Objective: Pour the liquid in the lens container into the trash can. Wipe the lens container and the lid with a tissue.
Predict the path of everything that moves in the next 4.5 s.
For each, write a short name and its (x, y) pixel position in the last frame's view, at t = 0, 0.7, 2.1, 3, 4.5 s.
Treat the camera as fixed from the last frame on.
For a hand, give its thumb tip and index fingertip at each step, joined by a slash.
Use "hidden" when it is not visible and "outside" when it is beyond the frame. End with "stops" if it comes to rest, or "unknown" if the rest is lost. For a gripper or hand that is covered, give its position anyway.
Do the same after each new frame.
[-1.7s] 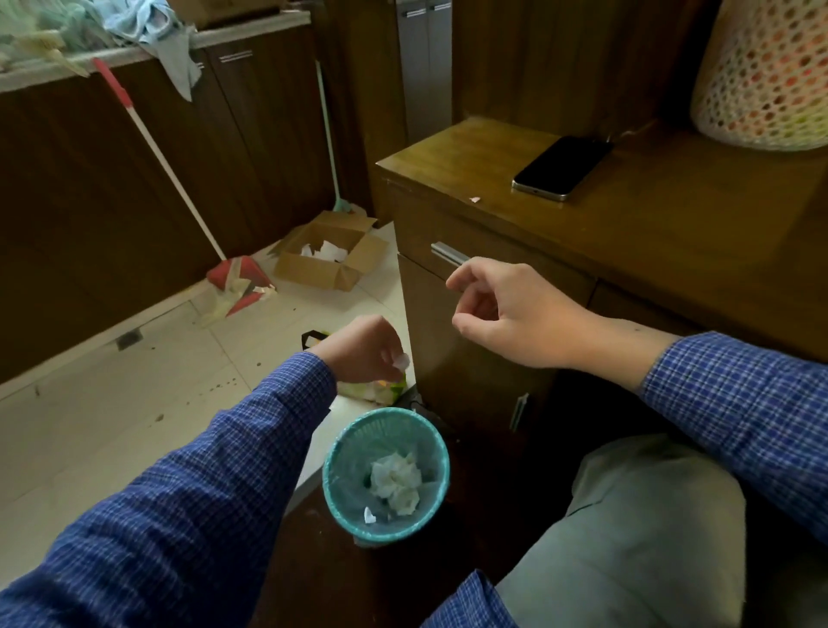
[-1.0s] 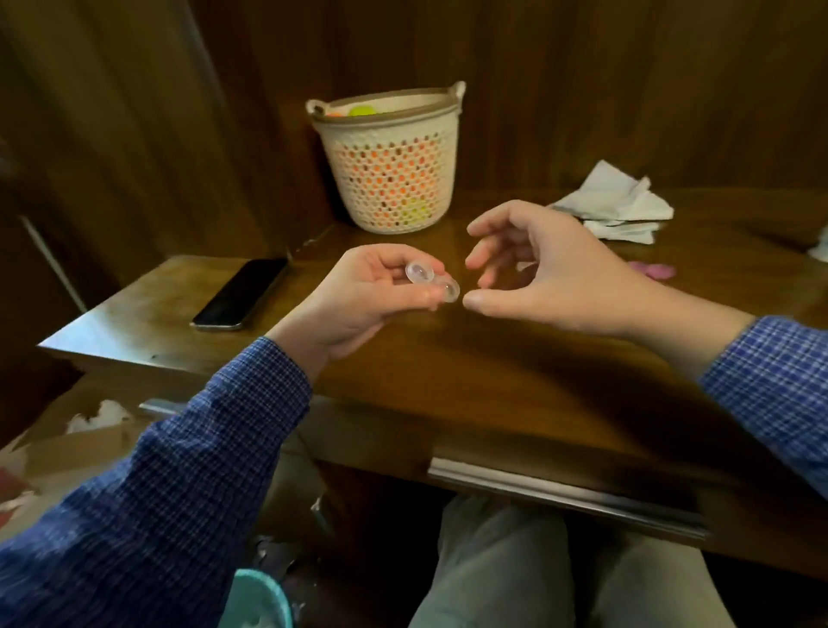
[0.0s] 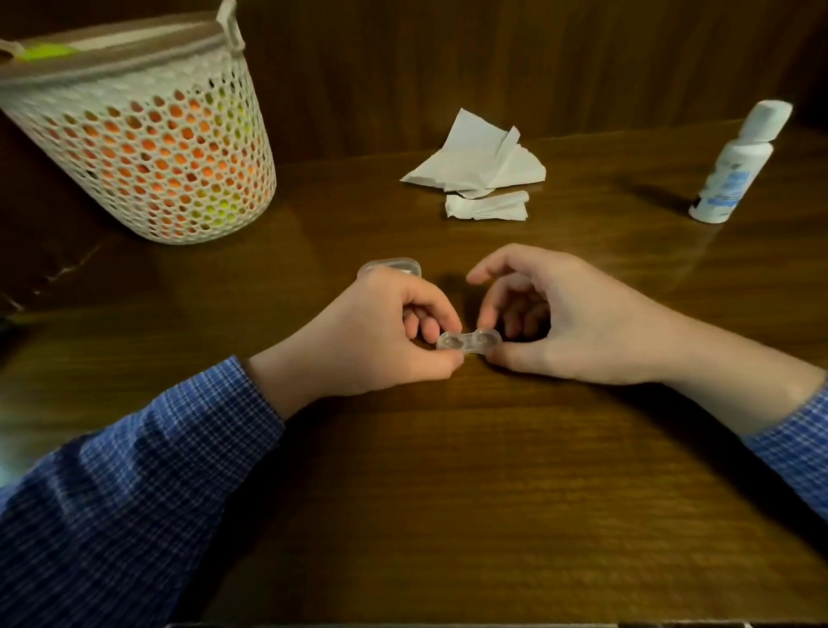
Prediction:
clear two-well contact lens container: (468, 342) (470, 342) (469, 347) (463, 348) (464, 296)
folded white tissue: (486, 206) (486, 206) (466, 269) (502, 346) (511, 309)
left hand: (458, 359)/(463, 338) (470, 360)/(475, 325) (453, 274)/(466, 267) (474, 359)/(484, 338) (469, 323)/(486, 299)
right hand: (482, 356)/(462, 282) (508, 193)/(506, 170) (479, 233)/(484, 203) (492, 359)/(468, 350) (485, 325)/(468, 333)

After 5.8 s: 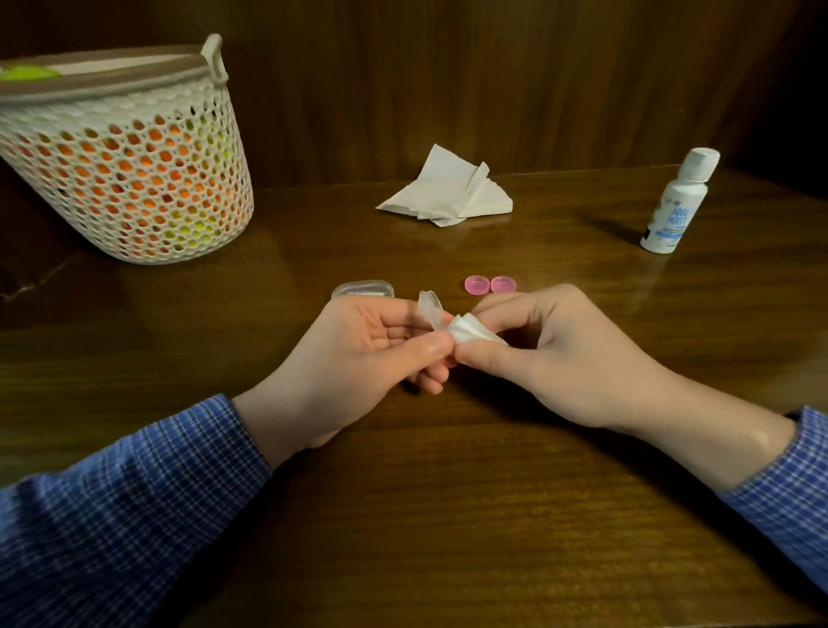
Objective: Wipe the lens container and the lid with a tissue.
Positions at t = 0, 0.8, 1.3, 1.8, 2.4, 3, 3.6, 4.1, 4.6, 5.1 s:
clear two-well contact lens container: (436, 319) (436, 313) (438, 326) (440, 313) (437, 315) (434, 325) (435, 340) (435, 322) (445, 338) (437, 340)
folded white tissue: (475, 330) (468, 335) (465, 348) (488, 358) (470, 336) (459, 344) (525, 328) (474, 321) (484, 313) (457, 323)
left hand: (442, 344)/(457, 332) (443, 325)/(466, 347) (445, 338)/(462, 361) (443, 333)/(461, 306) (446, 327)/(473, 347) (440, 337)/(460, 363) (448, 358)/(464, 332) (447, 341)/(461, 313) (445, 338)/(484, 330) (444, 344)/(490, 342)
right hand: (455, 346)/(439, 351) (485, 322)/(458, 314) (466, 354)/(435, 357) (469, 346)/(437, 344) (487, 328)/(451, 319) (462, 359)/(432, 353) (496, 294)/(483, 299) (465, 332)/(462, 317) (471, 316)/(463, 306) (462, 340)/(446, 328)

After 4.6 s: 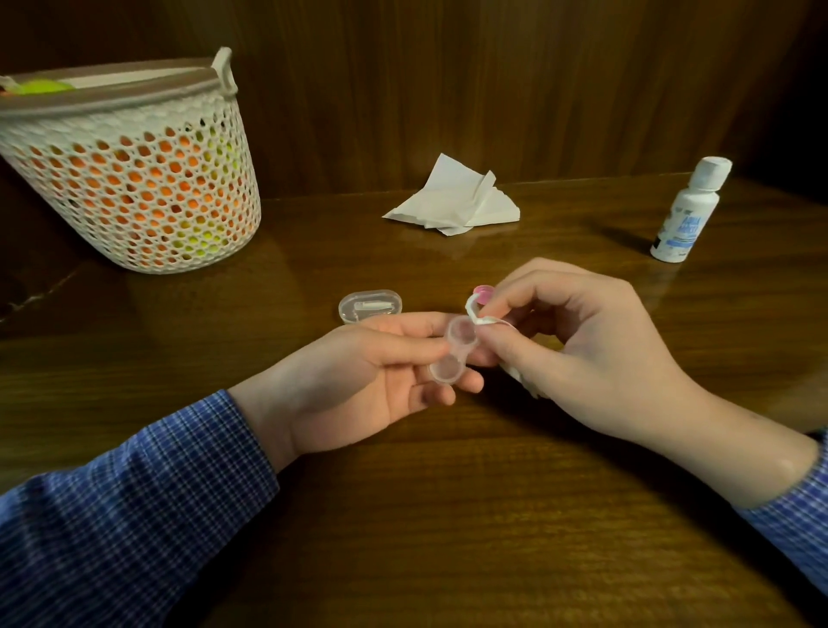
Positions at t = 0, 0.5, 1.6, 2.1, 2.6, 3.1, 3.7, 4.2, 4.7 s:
clear two-well contact lens container: (455, 351) (447, 353) (442, 331) (443, 314) (450, 333) (453, 323) (458, 355) (461, 331) (458, 335)
folded white tissue: (495, 325) (467, 335) (468, 337) (507, 360) (469, 333) (484, 378) (475, 324) (499, 385) (490, 384)
left hand: (456, 350)/(495, 342) (454, 357)/(500, 354) (442, 351)/(463, 359) (439, 330)/(466, 329) (453, 345)/(470, 362) (458, 346)/(468, 311) (455, 346)/(483, 342) (457, 363)/(466, 310) (459, 355)/(464, 304)
right hand: (482, 328)/(474, 317) (472, 352)/(456, 340) (476, 366)/(437, 345) (486, 348)/(460, 317) (472, 368)/(444, 351) (465, 349)/(447, 341) (473, 348)/(448, 335) (481, 352)/(442, 338) (474, 352)/(439, 337)

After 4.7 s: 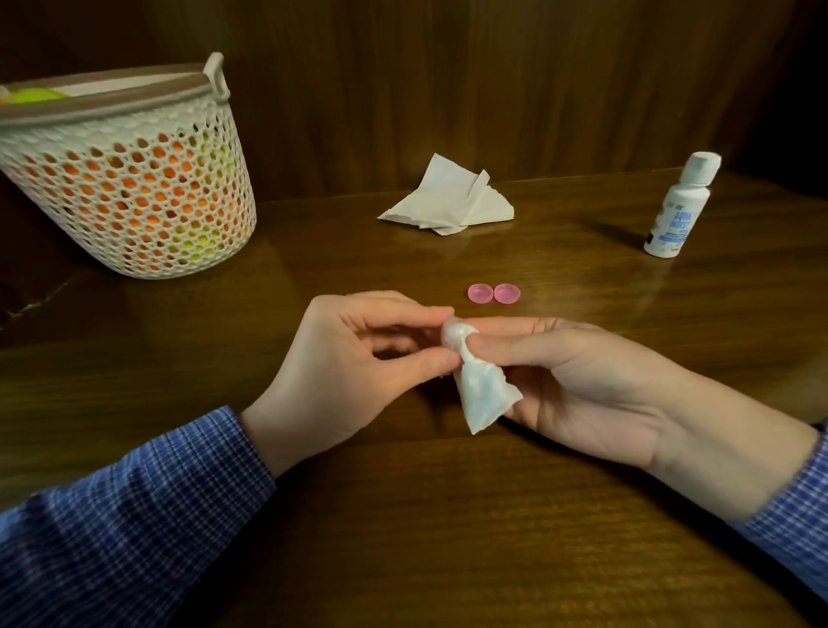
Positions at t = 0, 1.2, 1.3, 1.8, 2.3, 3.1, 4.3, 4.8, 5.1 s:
clear two-well contact lens container: (452, 334) (439, 331) (441, 334) (437, 330) (443, 329) (454, 357) (455, 341) (448, 329) (439, 317)
folded white tissue: (484, 382) (458, 323) (459, 326) (480, 371) (478, 380) (487, 378) (495, 378) (485, 372) (481, 382)
left hand: (453, 354)/(458, 304) (436, 320)/(460, 318) (436, 327)/(464, 322) (435, 326)/(450, 308) (449, 339)/(451, 303) (450, 333)/(471, 355) (456, 355)/(462, 305) (433, 331)/(444, 291) (443, 332)/(442, 285)
right hand: (468, 350)/(433, 337) (453, 359)/(421, 346) (453, 363)/(424, 355) (455, 334)/(441, 325) (457, 341)/(445, 345) (473, 334)/(471, 332) (465, 346)/(445, 349) (464, 334)/(452, 338) (461, 349)/(452, 358)

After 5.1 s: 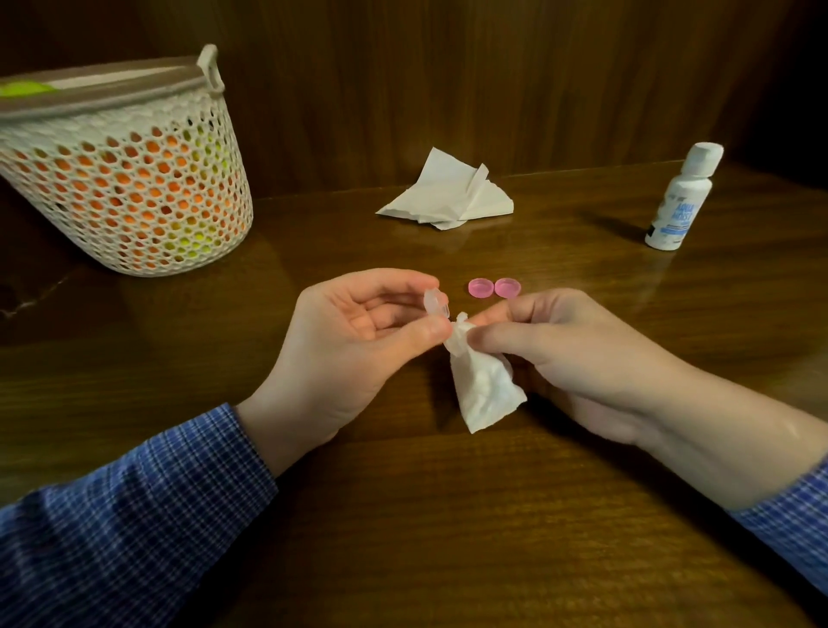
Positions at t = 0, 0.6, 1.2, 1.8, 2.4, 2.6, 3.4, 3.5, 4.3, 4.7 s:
clear two-well contact lens container: (440, 311) (441, 359) stops
folded white tissue: (483, 377) (528, 331) (480, 290) (548, 276) (565, 245) (533, 272) (499, 300) (497, 300) (523, 308) (523, 300)
pink round lid: (480, 287) (480, 287) (480, 287) (480, 287) (478, 279) (478, 301) (464, 285) (463, 288) (469, 285) (473, 283)
left hand: (444, 326)/(442, 279) (448, 372)/(435, 290) (480, 315)/(475, 330) (519, 262)/(510, 274) (495, 284)/(495, 276) (495, 319)/(510, 297) (460, 304)/(494, 292) (460, 304)/(499, 298) (467, 305)/(482, 275) (470, 310)/(479, 279)
right hand: (462, 344)/(453, 353) (506, 307)/(490, 295) (485, 291)/(481, 269) (541, 268)/(548, 271) (544, 251)/(549, 245) (528, 278)/(508, 263) (502, 317)/(458, 278) (503, 318)/(458, 278) (486, 312)/(469, 296) (487, 299)/(475, 295)

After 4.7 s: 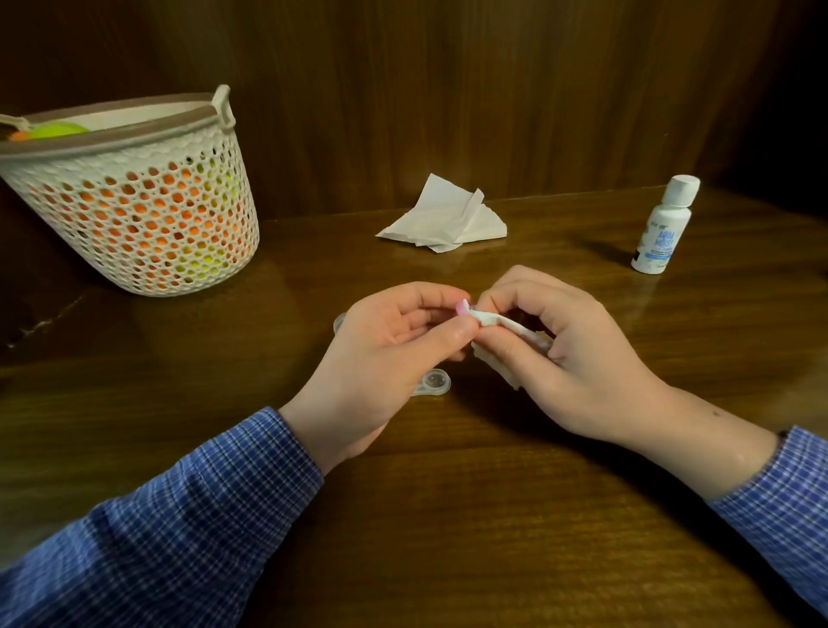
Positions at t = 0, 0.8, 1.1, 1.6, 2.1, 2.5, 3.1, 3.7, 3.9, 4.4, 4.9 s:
folded white tissue: (506, 326) (505, 324) (503, 325) (504, 329) (503, 333) (533, 314) (566, 273) (562, 272) (548, 279) (536, 313) (530, 329)
pink round lid: (462, 308) (467, 307) (463, 305) (465, 304) (464, 327) (447, 303) (449, 308) hidden hidden hidden hidden
pink round lid: (499, 310) (499, 310) (499, 310) (499, 310) (499, 310) (499, 310) (499, 310) (503, 313) (499, 296) (500, 285) (492, 308)
left hand: (459, 334)/(468, 304) (464, 328)/(484, 306) (460, 315)/(486, 312) (458, 310)/(489, 317) (453, 315)/(483, 340) (453, 319)/(455, 298) (454, 307)/(448, 304) (511, 308)/(496, 315) (508, 300)/(497, 301) (494, 298)/(497, 262) (484, 320)/(504, 307)
right hand: (473, 325)/(462, 321) (475, 326)/(462, 316) (475, 327)/(464, 318) (473, 329)/(463, 322) (473, 337)/(465, 333) (504, 286)/(503, 293) (548, 248)/(547, 253) (543, 257)/(540, 258) (524, 280)/(514, 278) (491, 313)/(488, 296) (489, 330)/(482, 326)

